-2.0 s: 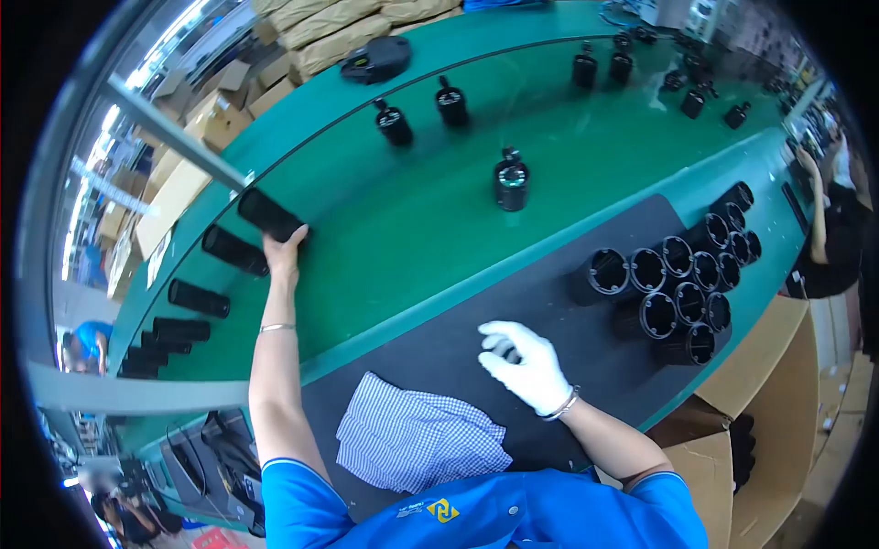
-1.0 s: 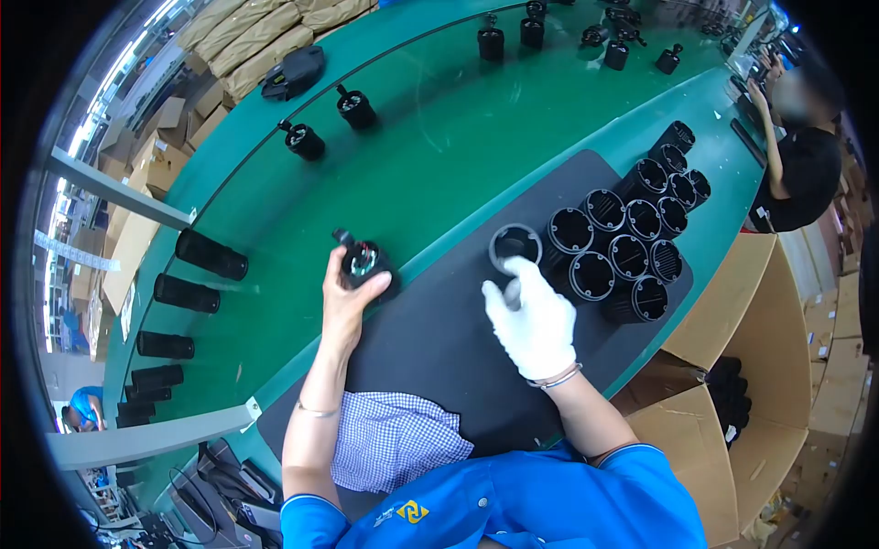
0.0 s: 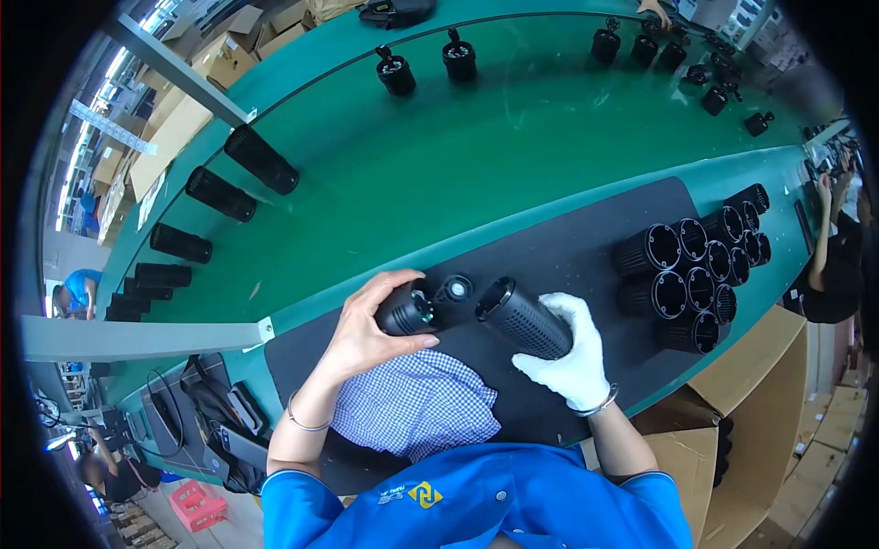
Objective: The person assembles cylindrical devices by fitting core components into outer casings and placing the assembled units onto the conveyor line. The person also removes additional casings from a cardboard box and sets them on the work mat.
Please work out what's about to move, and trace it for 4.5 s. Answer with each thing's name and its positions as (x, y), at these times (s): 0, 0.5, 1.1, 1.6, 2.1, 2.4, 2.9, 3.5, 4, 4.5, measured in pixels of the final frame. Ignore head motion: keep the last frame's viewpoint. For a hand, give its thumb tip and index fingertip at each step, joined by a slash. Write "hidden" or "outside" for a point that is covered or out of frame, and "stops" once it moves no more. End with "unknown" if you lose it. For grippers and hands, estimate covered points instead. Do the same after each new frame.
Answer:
black core component: (407, 310) (436, 331) (445, 349) (461, 316) (300, 147) (294, 165) stops
black perforated casing: (525, 318) (529, 334) (527, 346) (519, 298) (282, 125) (267, 139) stops
black core component: (396, 75) (396, 75) (396, 75) (396, 75) (396, 75) (396, 75) (381, 87) (472, 289) (452, 284) (444, 289)
black perforated casing: (657, 295) (657, 295) (657, 295) (657, 295) (657, 295) (657, 295) (657, 295) (660, 302) (602, 282) (552, 293)
left hand: (433, 341)/(420, 277) (450, 365)/(453, 296) (465, 370)/(467, 308) (469, 325)/(465, 271) (319, 145)/(293, 139) (376, 155)/(320, 135) (380, 78)/(374, 69) (447, 275)/(456, 238) (472, 318)/(441, 244) (461, 330)/(447, 262)
right hand: (519, 361)/(544, 300) (529, 365)/(542, 306) (532, 358)/(541, 313) (524, 307)/(526, 257) (496, 306)/(500, 261) (494, 311)/(491, 272) (497, 308)/(492, 273) (640, 333)/(667, 313) (580, 297)/(615, 263) (544, 332)/(575, 271)

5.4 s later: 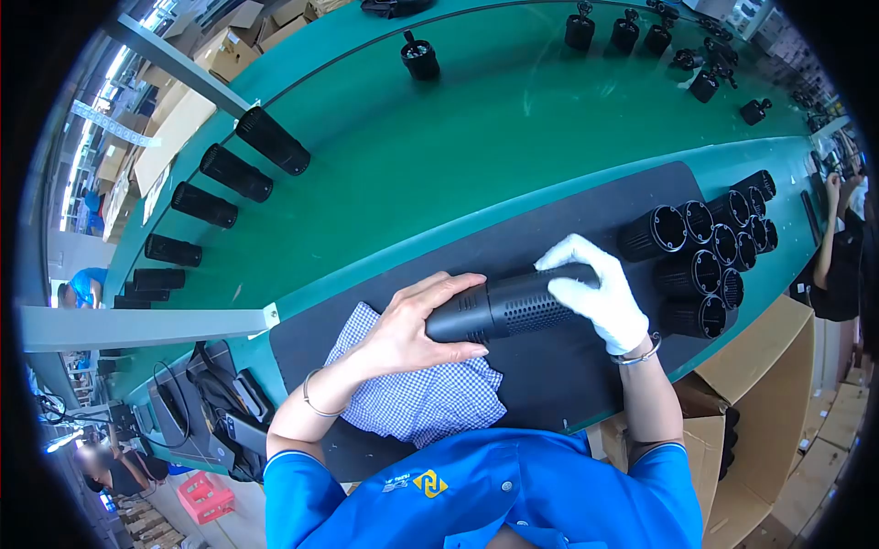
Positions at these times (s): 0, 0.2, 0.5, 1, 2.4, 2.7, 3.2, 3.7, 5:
black core component: (459, 317) (461, 316) (482, 298) (325, 130) (302, 153) stops
black perforated casing: (541, 299) (543, 289) (522, 251) (306, 107) (273, 130) stops
black core component: (420, 60) (420, 60) (420, 60) (420, 60) (463, 245) (457, 239) (448, 238) (449, 279) (474, 321)
black perforated casing: (655, 232) (655, 232) (655, 232) (655, 232) (607, 240) (576, 217) (548, 203) (553, 254) (519, 293)
left hand: (478, 358)/(483, 285) (491, 362)/(495, 285) (486, 325)/(487, 256) (343, 133)/(317, 122) (461, 274)/(464, 226) (459, 282)/(433, 225) (467, 269)/(442, 212) (461, 312)/(455, 246) (501, 344)/(498, 289)
right hand: (550, 293)/(547, 272) (557, 273)/(552, 254) (535, 245)/(522, 217) (520, 274)/(522, 253) (606, 266)/(637, 240) (557, 230)/(588, 192) (533, 236)/(576, 183) (553, 280)/(567, 231) (555, 267)/(557, 237)

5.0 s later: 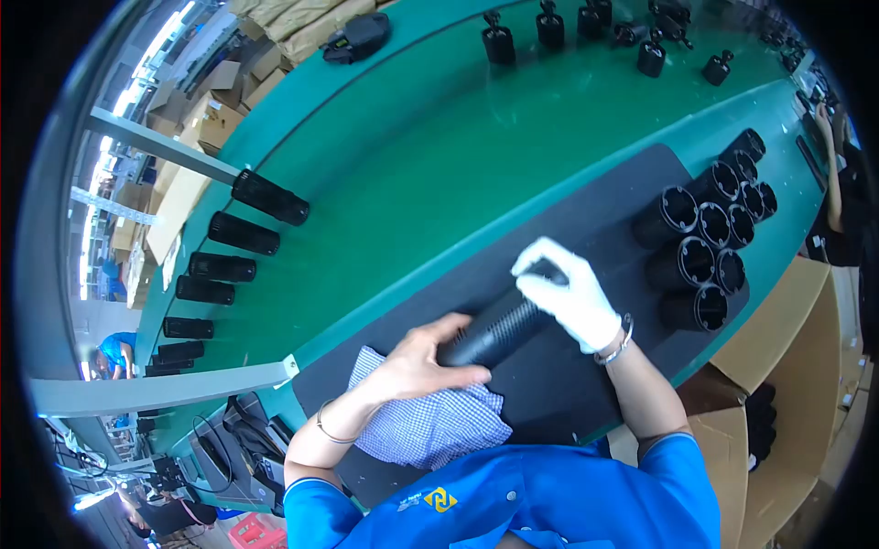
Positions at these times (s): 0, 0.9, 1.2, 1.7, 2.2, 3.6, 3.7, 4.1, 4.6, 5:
black core component: (466, 351) (318, 194) stops
black perforated casing: (518, 313) (283, 175) stops
left hand: (482, 374)/(477, 320) (351, 188)/(310, 176) (514, 343)/(497, 291) (497, 363)/(497, 323) (503, 351)/(497, 308) (493, 334)/(495, 301) (492, 333)/(496, 300) (487, 331)/(496, 299) (474, 335)/(497, 300) (473, 335)/(497, 300)
right hand: (522, 293)/(521, 262) (504, 314)/(496, 262) (501, 306)/(491, 273) (476, 299)/(448, 290) (475, 298)/(447, 286) (471, 317)/(446, 297) (470, 320)/(447, 296) (476, 310)/(448, 295) stops

